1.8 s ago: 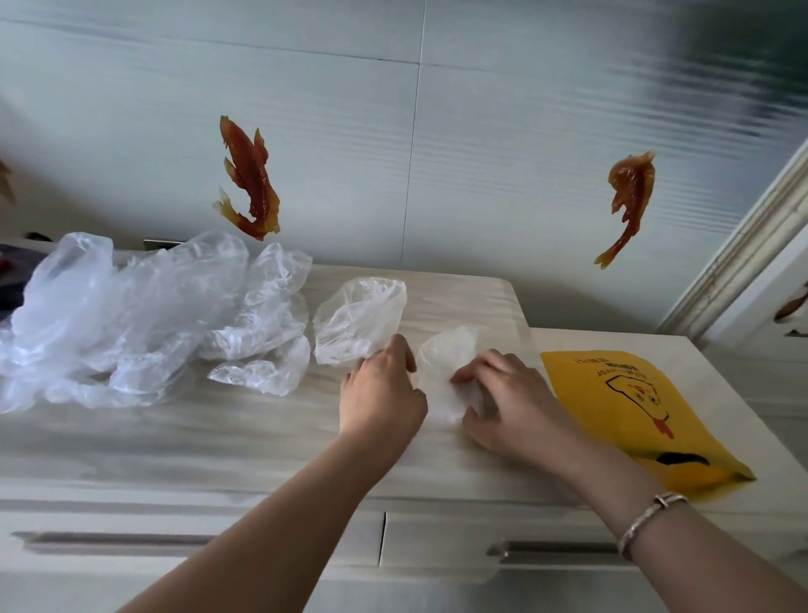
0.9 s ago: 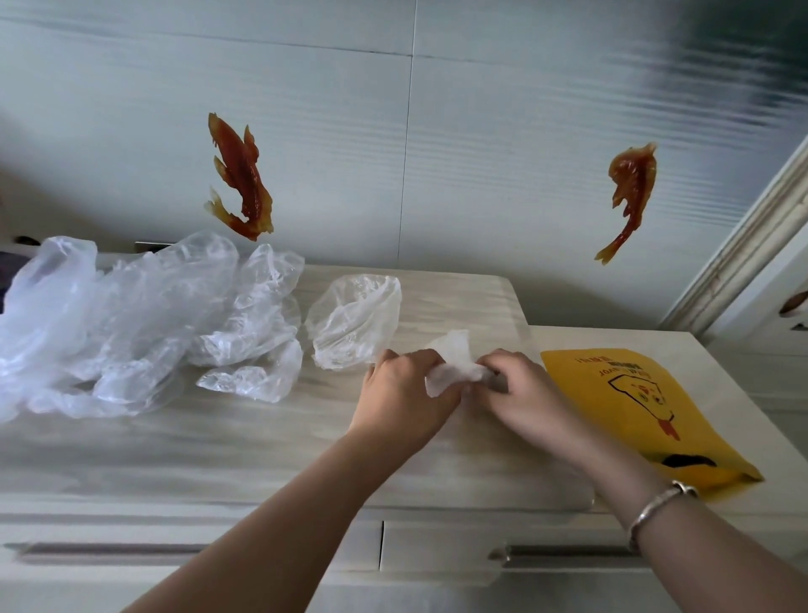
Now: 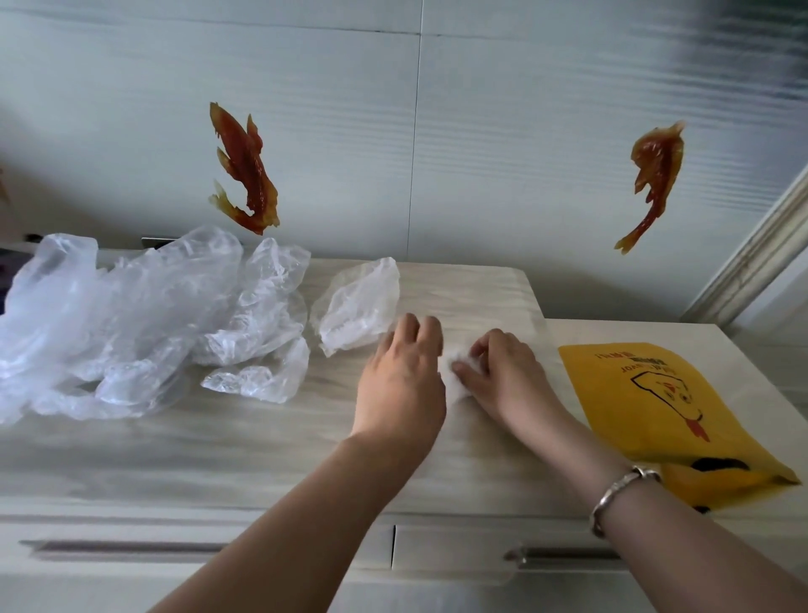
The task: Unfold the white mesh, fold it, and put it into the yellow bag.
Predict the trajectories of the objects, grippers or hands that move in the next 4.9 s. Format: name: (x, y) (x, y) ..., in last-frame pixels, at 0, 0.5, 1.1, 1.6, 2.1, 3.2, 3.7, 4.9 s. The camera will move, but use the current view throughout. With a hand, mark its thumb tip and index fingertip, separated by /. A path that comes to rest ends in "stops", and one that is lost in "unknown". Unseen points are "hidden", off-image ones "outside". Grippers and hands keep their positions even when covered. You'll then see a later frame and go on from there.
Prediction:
white translucent mesh cover: (456, 373) (488, 356) (672, 440) (725, 510) hidden hidden hidden hidden
white translucent mesh cover: (357, 306) (357, 306) (357, 306) (357, 306) (357, 306) (357, 306) (357, 306) (420, 336)
left hand: (431, 365)/(436, 339) (428, 371)/(438, 364) (625, 414)/(618, 393) (644, 456)/(656, 442) (633, 434)/(656, 406) (458, 411)/(504, 400) (294, 401)/(334, 370) (351, 321)/(334, 355)
right hand: (451, 357)/(472, 350) (507, 345)/(518, 339) (708, 430)/(734, 434) (759, 493)/(725, 497) (639, 444)/(618, 414) (594, 396)/(547, 395) (392, 362)/(373, 315) (458, 326)/(450, 330)

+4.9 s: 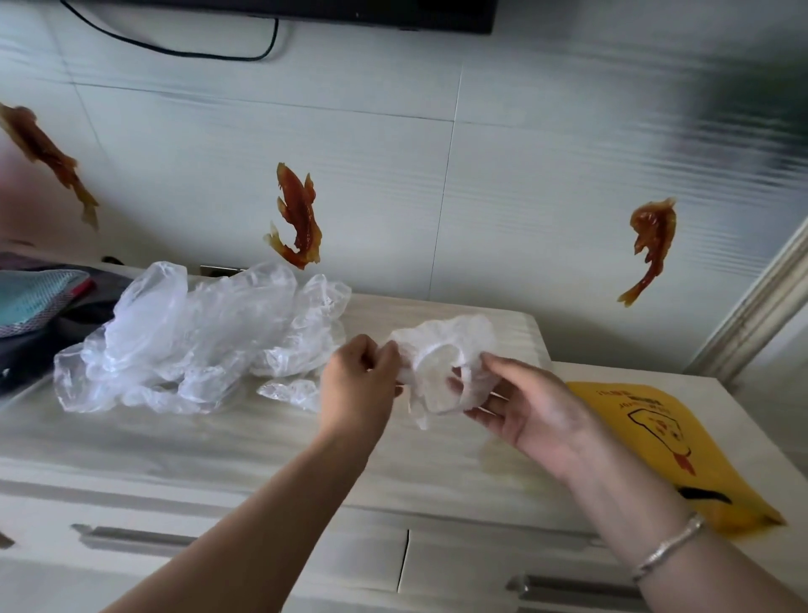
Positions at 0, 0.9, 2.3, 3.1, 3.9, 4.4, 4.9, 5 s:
white translucent mesh cover: (442, 364) (453, 426) (472, 409) (470, 402) (455, 412) (459, 410) (447, 412) (446, 411)
left hand: (389, 345)/(376, 370) (459, 343)/(431, 380) (428, 377)/(420, 342) (491, 483)/(452, 384) (412, 384)/(406, 376) (446, 417)/(454, 398) (448, 436)/(433, 383) (448, 438)/(430, 383)
right hand: (476, 356)/(470, 358) (481, 358)/(467, 368) (517, 389)/(538, 380) (500, 407)/(497, 414) (487, 379)/(502, 395) (472, 389)/(471, 385) (458, 419)/(458, 374) (457, 419)/(457, 374)

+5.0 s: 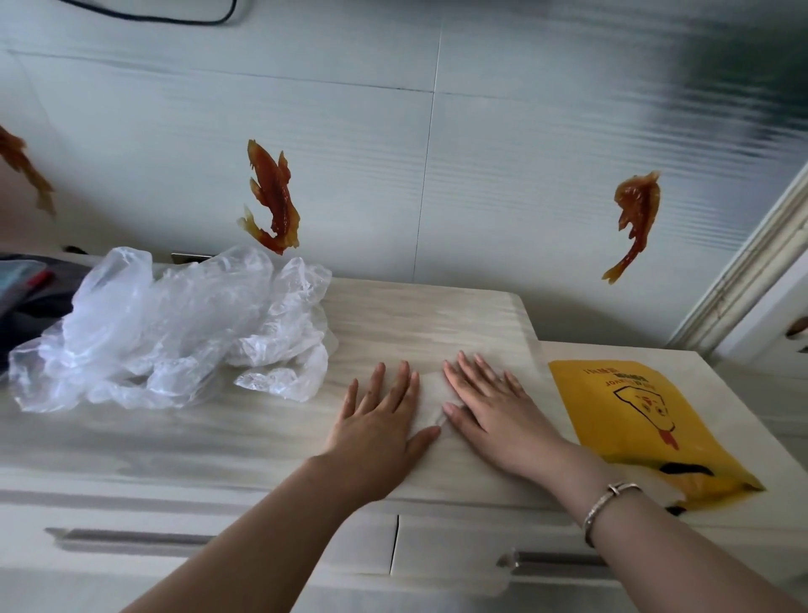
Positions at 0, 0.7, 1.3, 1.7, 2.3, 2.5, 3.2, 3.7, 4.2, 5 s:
white translucent mesh cover: (433, 394) (460, 406) (464, 386) (461, 384) (461, 382) (463, 384) (453, 388) (455, 377) (474, 360) (713, 453)
left hand: (435, 422)/(416, 367) (390, 443)/(415, 443) (461, 428)/(445, 423) (439, 402)/(444, 408) (434, 392)/(448, 374) (419, 411)/(458, 379) (440, 378)/(429, 407) (443, 382)/(443, 367) (465, 354)/(440, 346) (624, 439)/(633, 442)
right hand: (444, 402)/(443, 356) (467, 449)/(435, 404) (481, 395)/(504, 436) (479, 385)/(497, 383) (472, 389)/(462, 380) (480, 422)/(462, 376) (461, 376)/(465, 392) (462, 364)/(476, 370) (491, 354)/(492, 357) (755, 466)/(750, 454)

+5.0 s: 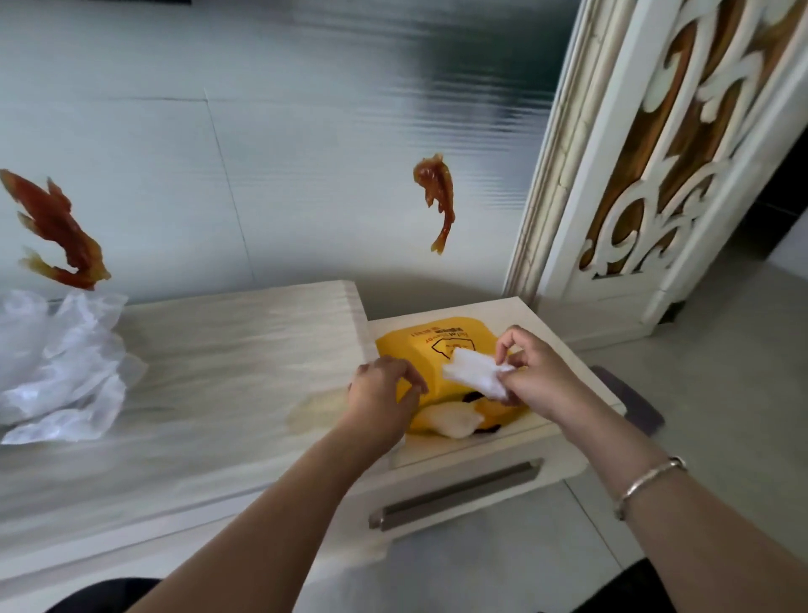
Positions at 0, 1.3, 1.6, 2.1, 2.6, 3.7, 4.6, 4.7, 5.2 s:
white translucent mesh cover: (69, 418) (69, 418) (69, 418) (69, 418) (69, 418) (149, 387) (252, 397) (254, 393) (259, 362)
left hand: (415, 382)/(425, 382) (411, 386)/(428, 380) (420, 393)/(437, 385) (411, 404)/(428, 382) (375, 418)/(392, 390) (61, 423)/(104, 384) (216, 335)/(219, 351) (205, 308)/(239, 338) (218, 324)/(249, 334)
right hand: (507, 374)/(495, 366) (435, 395)/(438, 395) (450, 396)/(454, 394) (453, 401)/(454, 388) (449, 397)/(425, 394) (201, 362)/(161, 372) (283, 352)/(278, 339) (286, 339)/(286, 330) (299, 300)/(297, 309)

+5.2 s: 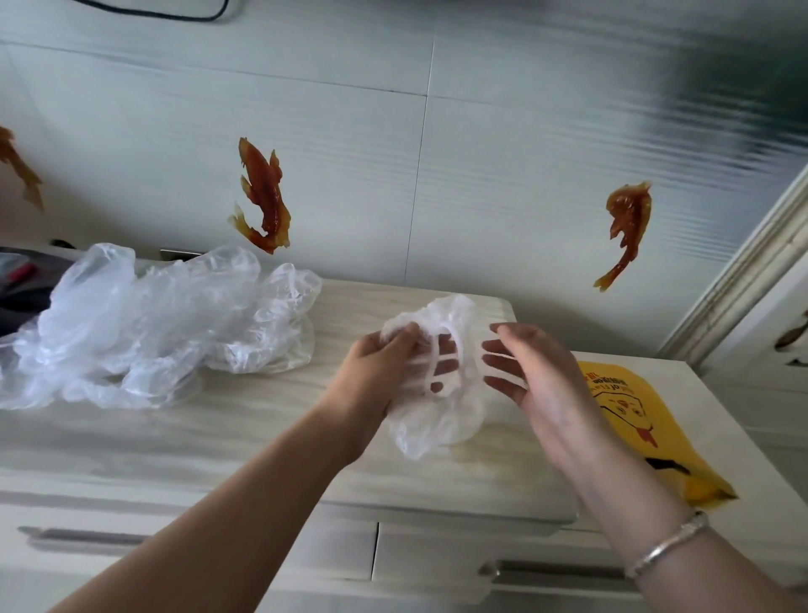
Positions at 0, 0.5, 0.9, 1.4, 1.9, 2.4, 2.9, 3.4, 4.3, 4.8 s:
white translucent mesh cover: (436, 375) (451, 375) (441, 409) (434, 421) (416, 430) (416, 428) (422, 421) (420, 402) (434, 399) (422, 400)
left hand: (418, 330)/(440, 347) (412, 357)/(421, 354) (402, 361)/(408, 372) (385, 372)/(353, 366) (405, 437)/(405, 387) (407, 431)/(395, 372) (410, 481)/(398, 414) (373, 385)/(361, 415) (403, 418)/(422, 389) (406, 424)/(406, 371)
right hand: (500, 324)/(488, 331) (500, 343)/(483, 350) (466, 340)/(455, 356) (482, 370)/(477, 358) (419, 439)/(425, 375) (421, 481)/(423, 383) (459, 449)/(426, 413) (460, 388)/(467, 414) (464, 393)/(448, 363) (424, 419)/(441, 371)

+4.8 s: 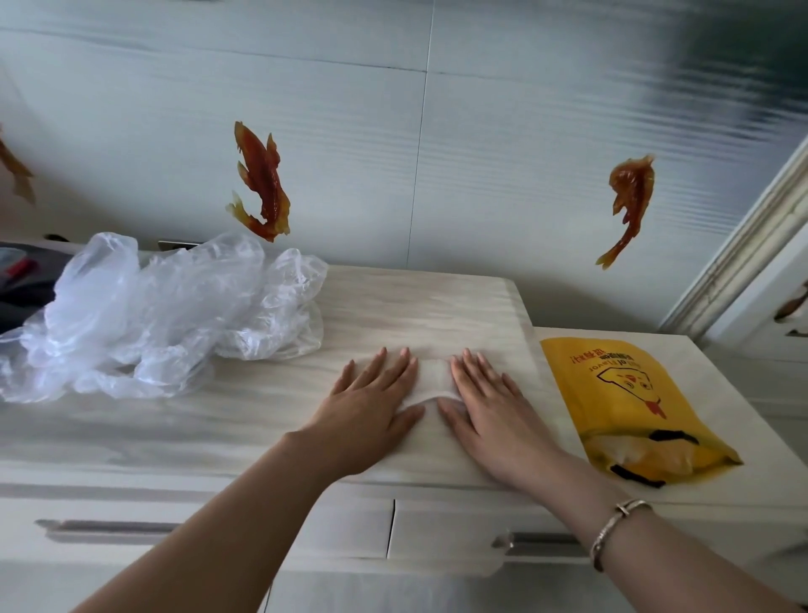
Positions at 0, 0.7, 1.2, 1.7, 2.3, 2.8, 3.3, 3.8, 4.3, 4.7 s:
white translucent mesh cover: (433, 380) (424, 389) (425, 394) (420, 373) (412, 365) (403, 364) (405, 367) (410, 362) (399, 374) (403, 370)
left hand: (419, 404)/(417, 353) (338, 399)/(382, 393) (349, 404)/(414, 392) (388, 422)/(416, 391) (406, 378)/(396, 393) (390, 385)/(385, 374) (389, 385)/(391, 384) (401, 380)/(397, 377) (372, 360)/(363, 364) (387, 377)/(395, 353)
right hand: (437, 398)/(451, 351) (458, 413)/(460, 410) (461, 413)/(425, 371) (432, 407)/(435, 418) (431, 367)/(451, 358) (429, 380)/(416, 371) (426, 395)/(407, 367) (423, 364)/(433, 382) (414, 360)/(422, 362) (400, 357)/(416, 363)

